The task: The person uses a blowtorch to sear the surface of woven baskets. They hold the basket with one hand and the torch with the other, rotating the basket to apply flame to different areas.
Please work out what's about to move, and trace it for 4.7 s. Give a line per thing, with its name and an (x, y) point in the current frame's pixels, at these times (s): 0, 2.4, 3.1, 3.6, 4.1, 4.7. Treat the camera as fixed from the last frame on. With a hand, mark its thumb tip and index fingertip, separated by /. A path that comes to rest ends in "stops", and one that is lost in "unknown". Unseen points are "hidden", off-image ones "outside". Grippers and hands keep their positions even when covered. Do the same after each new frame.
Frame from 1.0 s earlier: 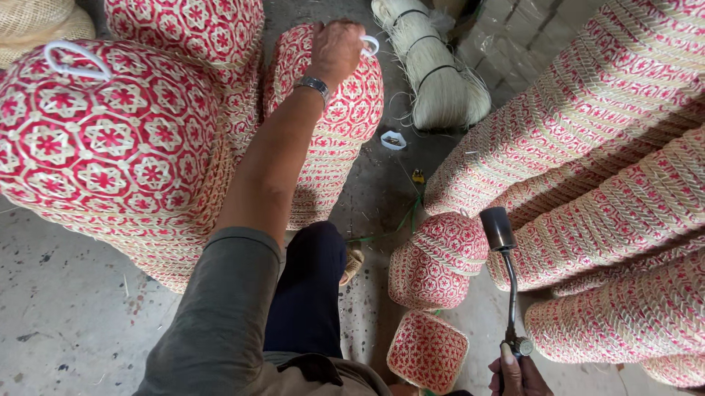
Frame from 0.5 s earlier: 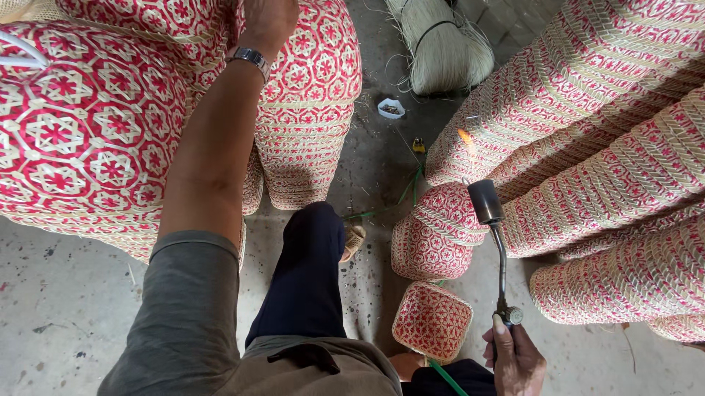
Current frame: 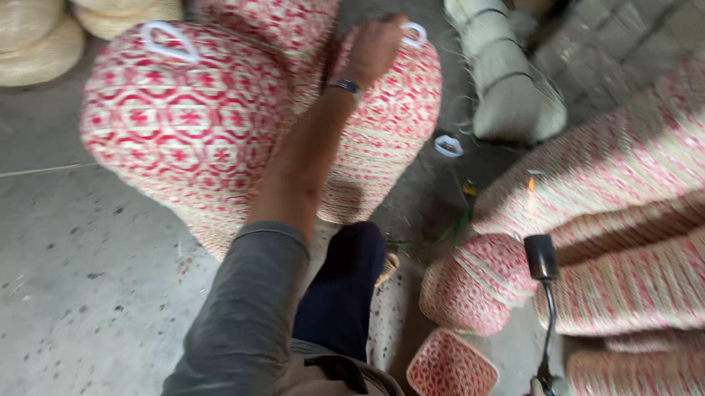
gas blowtorch with green hose: (550, 308) hidden (577, 303) (627, 359) (627, 381) (597, 378)
square red-patterned woven basket: (452, 366) (452, 366) (452, 366) (452, 366) (452, 366) (466, 349)
left hand: (402, 32)/(399, 28) (412, 266)/(408, 228) (410, 264)/(413, 230) (408, 273)/(413, 250) (417, 325)/(414, 313) (426, 304)/(428, 312)

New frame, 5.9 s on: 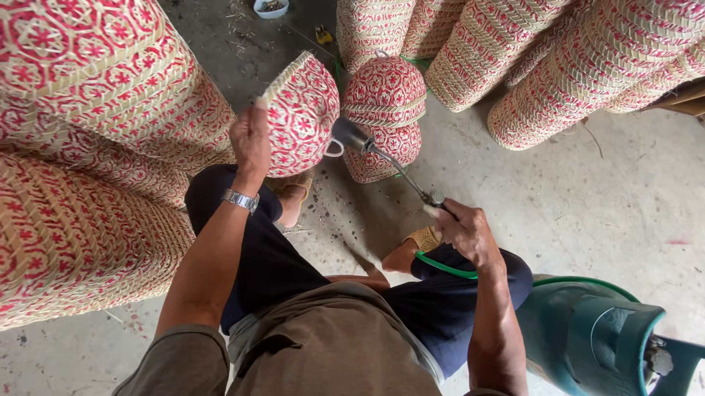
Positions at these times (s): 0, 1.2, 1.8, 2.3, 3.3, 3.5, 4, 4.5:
gas blowtorch with green hose: (397, 167) (459, 148) (447, 157) (448, 163) (416, 168) (409, 173) (427, 165) (441, 158)
square red-patterned woven basket: (297, 116) (289, 124) (292, 108) (288, 94) (285, 63) (286, 67) (295, 76) (295, 78)
left hand: (261, 105)/(264, 133) (215, 84)/(216, 79) (197, 97)/(231, 78) (206, 94)/(233, 72) (230, 101)/(252, 84) (229, 99)/(250, 82) (218, 90)/(238, 71) (201, 79)/(225, 69)
right hand: (437, 209)/(439, 218) (501, 203)/(498, 214) (500, 213)/(494, 213) (493, 216)/(490, 218) (451, 219)/(453, 210) (451, 218)/(453, 209) (461, 210)/(463, 219) (472, 211)/(471, 220)

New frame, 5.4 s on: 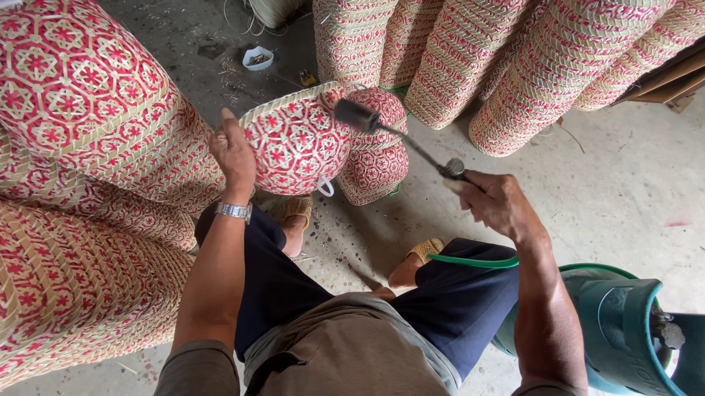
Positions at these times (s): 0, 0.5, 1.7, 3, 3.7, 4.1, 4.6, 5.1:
gas blowtorch with green hose: (413, 144) (421, 155) (412, 163) (391, 172) (391, 190) (412, 177) (446, 143) (437, 164)
square red-patterned woven basket: (295, 140) (287, 125) (284, 121) (309, 150) (287, 128) (291, 121) (300, 125) (300, 121)
left hand: (227, 115)/(239, 148) (208, 122)/(224, 124) (221, 128)/(237, 153) (278, 144)/(289, 139) (233, 141)/(245, 129) (229, 141)/(241, 129) (233, 109)/(243, 103) (240, 106)/(248, 104)
right hand: (453, 184)/(452, 192) (460, 198)/(458, 205) (447, 198)/(451, 216) (426, 207)/(427, 198) (438, 220)/(437, 211) (448, 210)/(453, 225) (476, 183)/(482, 210) (472, 190)/(480, 216)

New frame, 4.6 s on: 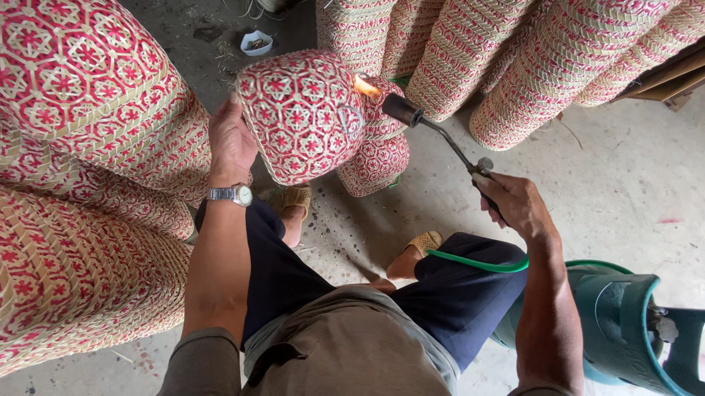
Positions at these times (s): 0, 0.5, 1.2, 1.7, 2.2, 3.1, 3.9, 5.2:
gas blowtorch with green hose: (447, 137) (437, 159) (429, 143) (417, 163) (430, 131) (436, 116) (406, 129) (349, 184)
square red-patterned woven basket: (300, 116) (299, 111) (286, 113) (266, 89) (291, 109) (334, 137) (362, 212) (326, 132)
left hand: (231, 97)/(241, 92) (239, 94)/(246, 92) (316, 158)/(318, 149) (309, 155)/(320, 143) (322, 184)/(330, 171) (372, 202)/(377, 190) (326, 175)/(310, 176) (291, 167)/(284, 155)
right hand: (477, 178)/(482, 205) (473, 185)/(479, 211) (466, 179)/(466, 183) (458, 202)/(456, 190) (457, 167)/(457, 166) (409, 177)/(421, 186) (417, 187)/(434, 187) (382, 213)/(388, 198)

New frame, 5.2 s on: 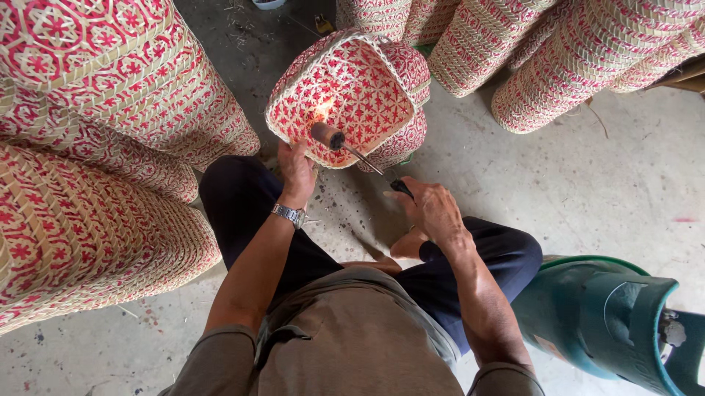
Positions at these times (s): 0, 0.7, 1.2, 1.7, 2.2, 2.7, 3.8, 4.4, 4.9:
gas blowtorch with green hose: (363, 160) (371, 156) (393, 166) (422, 140) (434, 127) (431, 132) (390, 147) (425, 141) (454, 159)
square red-patterned woven basket: (342, 101) (313, 80) (299, 74) (305, 73) (312, 86) (317, 92) (339, 118) (333, 121) (319, 98)
left hand: (303, 138)/(296, 124) (295, 136)/(288, 126) (295, 131)/(281, 123) (296, 132)/(282, 120) (288, 132)/(282, 121) (273, 113)/(282, 109) (293, 124)/(301, 119) (290, 122)/(298, 119) (266, 84)/(272, 85)
right hand: (397, 193)/(404, 178) (400, 195)/(409, 186) (417, 212)/(428, 206) (443, 193)/(450, 183) (453, 181)/(462, 175) (453, 182)/(461, 176) (408, 183)/(419, 180) (438, 195)/(443, 188) (475, 206)/(475, 229)

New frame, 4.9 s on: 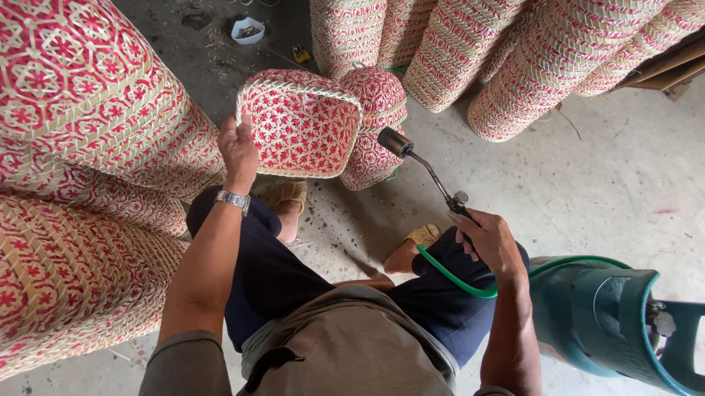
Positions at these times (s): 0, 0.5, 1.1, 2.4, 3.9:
gas blowtorch with green hose: (430, 171) (432, 160) (418, 160) (420, 163) (421, 157)
square red-patterned woven basket: (298, 124) (312, 112) (284, 109) (282, 102) outside
left hand: (246, 116)/(253, 116) (262, 81)/(268, 59) (294, 101)/(280, 76) (232, 125)/(250, 109) (31, 62)/(49, 64)
right hand: (455, 213)/(458, 235) (470, 209)/(472, 231) (450, 203)/(449, 212) (452, 202)/(453, 218) (443, 207)/(445, 224)

